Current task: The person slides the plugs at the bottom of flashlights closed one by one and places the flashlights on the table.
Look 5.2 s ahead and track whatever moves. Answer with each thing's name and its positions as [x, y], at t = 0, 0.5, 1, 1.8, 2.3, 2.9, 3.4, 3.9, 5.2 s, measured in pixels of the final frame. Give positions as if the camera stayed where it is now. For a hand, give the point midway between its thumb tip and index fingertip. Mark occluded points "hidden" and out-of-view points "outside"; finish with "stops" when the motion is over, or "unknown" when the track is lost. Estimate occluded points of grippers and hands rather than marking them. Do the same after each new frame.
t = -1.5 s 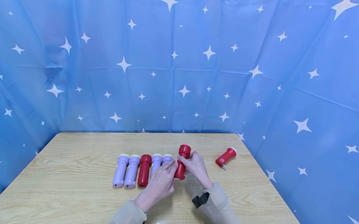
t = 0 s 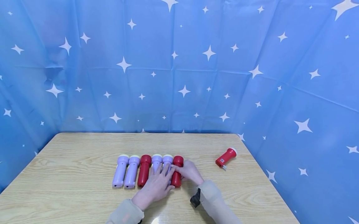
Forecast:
red flashlight with white rim: [226, 157] [226, 157] [226, 157] [226, 156] [221, 157] [208, 157] [196, 157] [189, 158] [180, 158]
left hand: [179, 177] [179, 179] [179, 179] [179, 179] [179, 179] [179, 177] [179, 172] [182, 169] [182, 169]
right hand: [180, 168] [193, 160] [229, 156] [231, 157] [226, 157] [213, 157] [201, 158] [192, 158] [185, 158]

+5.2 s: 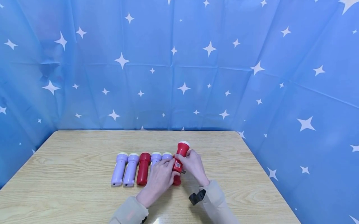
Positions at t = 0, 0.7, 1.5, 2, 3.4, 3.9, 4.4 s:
red flashlight with white rim: [180, 157] [179, 156] [180, 157] [180, 157] [180, 157] [186, 162] hidden
right hand: [185, 156] [184, 156] [185, 157] [185, 157] [185, 157] [190, 162] unknown

